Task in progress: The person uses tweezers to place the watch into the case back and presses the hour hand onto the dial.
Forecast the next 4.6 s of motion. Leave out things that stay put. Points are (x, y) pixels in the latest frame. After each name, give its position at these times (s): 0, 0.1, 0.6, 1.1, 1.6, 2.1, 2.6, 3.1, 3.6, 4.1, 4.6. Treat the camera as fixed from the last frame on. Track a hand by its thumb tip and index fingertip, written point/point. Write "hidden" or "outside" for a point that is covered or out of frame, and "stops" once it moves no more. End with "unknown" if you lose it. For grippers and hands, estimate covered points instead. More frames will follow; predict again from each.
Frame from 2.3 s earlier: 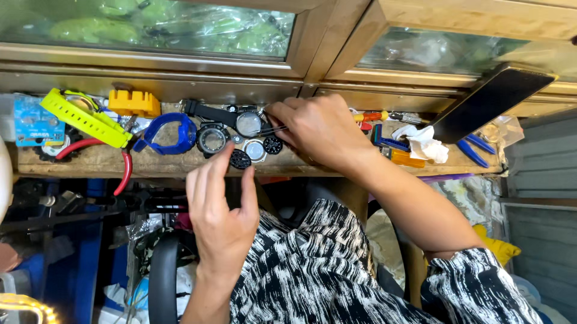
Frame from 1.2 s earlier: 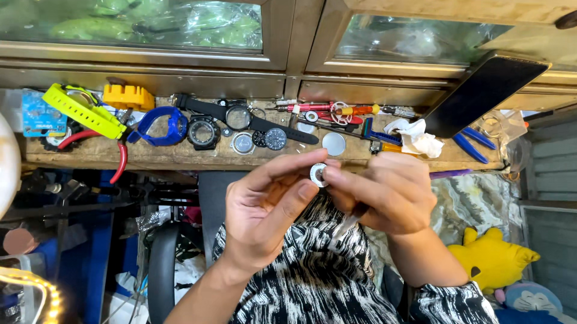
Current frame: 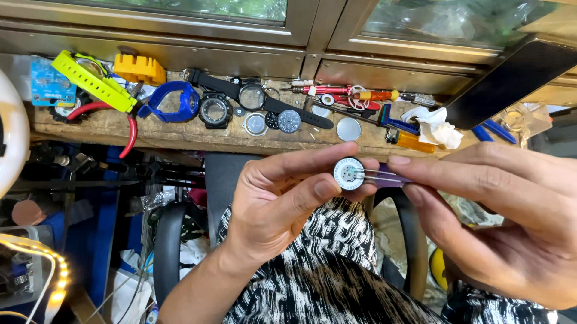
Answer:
metal tweezers: (386, 176) (383, 177) (373, 186) (372, 191) (415, 178) (384, 193) (370, 209) (421, 165) (411, 175) (373, 201) (393, 179)
watch movement with white date ring: (349, 174) (350, 174) (346, 182) (345, 189) (348, 189) (358, 191) (356, 194) (345, 194) (349, 193) (358, 193) (355, 199)
left hand: (330, 187)/(342, 150) (330, 189)/(340, 153) (328, 199)/(344, 158) (327, 200)/(350, 165) (327, 196)/(355, 163) (347, 201)/(356, 168) (347, 203)/(355, 176) (324, 201)/(352, 169) (327, 197)/(358, 171) (343, 199)/(359, 175) (334, 205)/(359, 179)
right hand: (417, 194)/(396, 155) (414, 197)/(394, 157) (404, 199)/(384, 167) (415, 202)/(380, 176) (417, 183)/(403, 162) (374, 187)/(369, 181) (363, 216)/(371, 185) (394, 177)/(402, 160) (393, 186)/(388, 176) (380, 192)/(381, 194) (388, 192)/(382, 180)

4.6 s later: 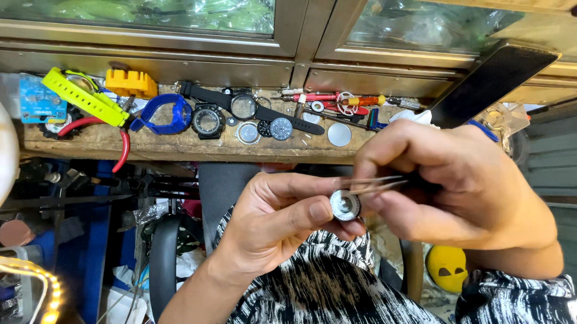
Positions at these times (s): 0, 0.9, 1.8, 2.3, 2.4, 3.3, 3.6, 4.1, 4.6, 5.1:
metal tweezers: (379, 184) (390, 179) (372, 206) (383, 203) (385, 203) (404, 170) (398, 172) (397, 171) (394, 176) (380, 141)
watch movement with white date ring: (344, 204) (344, 203) (341, 204) (342, 205) (343, 205) (339, 196) (335, 190) (336, 186) (334, 185) (341, 154)
left hand: (324, 211)/(348, 184) (334, 220)/(337, 182) (341, 232)/(333, 201) (343, 234)/(333, 202) (343, 232)/(333, 200) (338, 221)/(331, 183) (330, 213)/(326, 172) (330, 210)/(322, 171) (327, 204)/(319, 171) (328, 165)/(329, 142)
right hand: (374, 196)/(369, 185) (369, 203)/(363, 192) (365, 216)/(368, 193) (365, 210)/(361, 194) (369, 210)/(365, 194) (380, 181)/(377, 163) (363, 193)/(368, 163) (359, 190)/(367, 167) (355, 190)/(365, 170) (356, 162)/(360, 155)

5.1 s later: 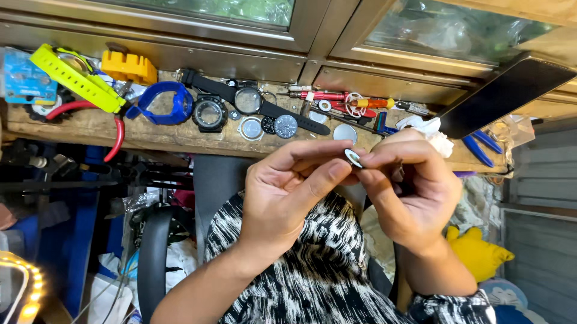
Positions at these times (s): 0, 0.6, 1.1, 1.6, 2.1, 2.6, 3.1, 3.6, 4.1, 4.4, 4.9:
metal tweezers: (396, 149) (383, 119) (387, 121) (394, 126) (392, 120) (369, 126) (361, 126) (368, 135) (369, 144) (374, 141) (378, 141)
watch movement with white date ring: (354, 159) (359, 133) (360, 132) (363, 133) (359, 130) (330, 131) (329, 124) (333, 131) (329, 139) (331, 142) (335, 142)
black watch dial with brass back: (286, 126) (286, 126) (286, 126) (288, 122) (302, 118) (311, 127) (315, 127) (325, 129) (325, 133) (327, 135) (331, 137)
left hand: (341, 171)/(344, 146) (284, 142)/(278, 122) (290, 141)/(271, 113) (295, 136)/(286, 115) (300, 135)/(297, 102) (296, 140)/(310, 109) (301, 143)/(309, 111) (315, 150)/(318, 116) (319, 155)/(319, 119) (320, 155)/(321, 120) (324, 157)/(324, 121)
right hand: (370, 169)/(374, 161) (371, 136)/(366, 132) (372, 138)/(370, 130) (374, 139)/(374, 132) (370, 135)/(371, 130) (343, 137)/(349, 145) (338, 131)/(338, 113) (336, 142)/(342, 120) (332, 150)/(339, 127) (335, 153)/(342, 129) (337, 153)/(344, 128)

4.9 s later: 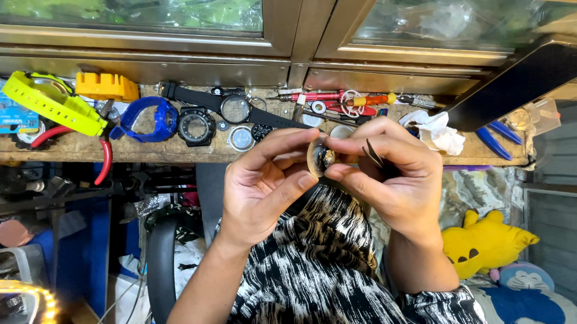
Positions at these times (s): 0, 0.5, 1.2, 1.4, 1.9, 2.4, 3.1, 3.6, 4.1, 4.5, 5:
metal tweezers: (373, 155) (384, 157) (385, 170) (409, 164) (385, 177) (390, 168) (384, 174) (374, 96) (367, 101) (389, 120) (378, 154)
watch movement with white date ring: (325, 157) (333, 167) (336, 183) (355, 174) (333, 182) (345, 182) (339, 182) (364, 118) (360, 123) (355, 140) (335, 160)
black watch dial with brass back: (316, 157) (325, 173) (326, 188) (321, 185) (324, 187) (325, 185) (326, 186) (325, 152) (323, 156) (318, 147) (324, 162)
left hand: (312, 179)/(310, 137) (326, 194)/(312, 170) (335, 205)/(312, 186) (322, 211)/(307, 171) (321, 213)/(318, 163) (327, 214)/(309, 168) (323, 212)/(316, 164) (328, 165)/(312, 130) (325, 164)/(318, 133) (322, 173)/(315, 125) (317, 181)/(326, 138)
right hand: (328, 169)/(335, 141) (335, 183)/(344, 151) (340, 195)/(347, 170) (362, 188)/(362, 156) (338, 194)/(344, 163) (348, 201)/(356, 166) (341, 195)/(347, 161) (384, 121)/(348, 116) (380, 121)/(343, 122) (371, 148)/(349, 132) (342, 171)/(340, 143)

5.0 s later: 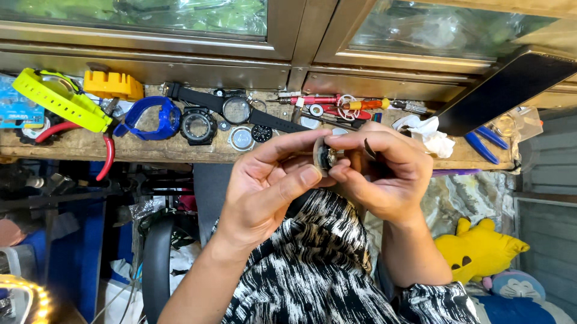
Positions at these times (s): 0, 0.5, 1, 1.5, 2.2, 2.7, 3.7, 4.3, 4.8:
metal tweezers: (371, 151) (369, 163) (363, 164) (376, 176) (377, 192) (375, 192) (389, 152) (403, 170) (398, 160)
watch movement with white date ring: (330, 157) (331, 162) (331, 163) (334, 169) (339, 173) (338, 177) (335, 169) (346, 172) (352, 176)
black watch dial with brass back: (320, 157) (323, 162) (324, 163) (327, 169) (334, 176) (332, 177) (332, 166) (343, 169) (349, 174)
left hand: (314, 175)/(322, 136) (314, 174)/(331, 139) (316, 177)/(332, 140) (321, 186)/(334, 145) (329, 204)/(329, 156) (326, 205)/(328, 156) (336, 184)/(336, 163) (343, 185)/(344, 166) (340, 186)/(346, 174)
right hand: (337, 167)/(335, 141) (336, 172)/(337, 144) (334, 171)/(337, 145) (338, 181)/(347, 154) (339, 187)/(352, 154) (340, 189)/(354, 172) (339, 177)/(365, 155) (349, 181)/(378, 171) (357, 180)/(368, 172)

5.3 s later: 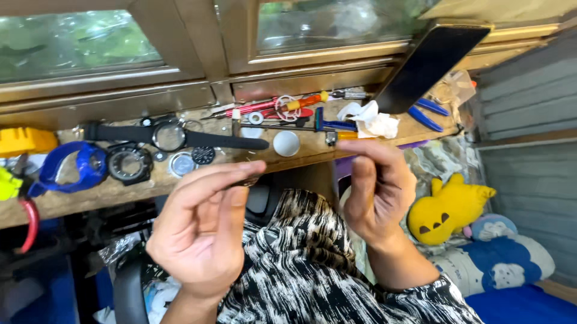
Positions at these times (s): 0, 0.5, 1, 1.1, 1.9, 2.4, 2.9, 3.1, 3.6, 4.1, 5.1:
metal tweezers: (337, 184) (344, 200) (350, 214) (337, 213) (336, 201) (336, 203) (345, 210) (325, 259) (328, 259) (326, 259) (326, 274)
watch movement with white date ring: (245, 183) (224, 181) (265, 192) (273, 195) (276, 205) (276, 210) (282, 217) (277, 213) stops
black watch dial with brass back: (243, 180) (221, 180) (262, 189) (270, 192) (273, 203) (273, 209) (279, 214) (273, 211) (273, 208) stops
left hand: (242, 184)/(243, 179) (211, 188)/(208, 180) (256, 197)/(257, 188) (260, 200)/(261, 192) (275, 212)/(272, 203) (276, 220)/(271, 208) (283, 225)/(272, 219) (274, 223)/(265, 224) (266, 230)/(268, 215) (272, 231)/(269, 217) (276, 229)/(271, 217)
right hand: (364, 163)/(347, 147) (432, 112)/(431, 75) (301, 204)/(299, 180) (288, 206)/(291, 188) (288, 202)/(292, 196) (292, 206)/(293, 201) (298, 210)/(305, 188) (285, 223)/(297, 204) (280, 220)/(289, 199) (284, 225)/(292, 198) (281, 229)/(287, 204)

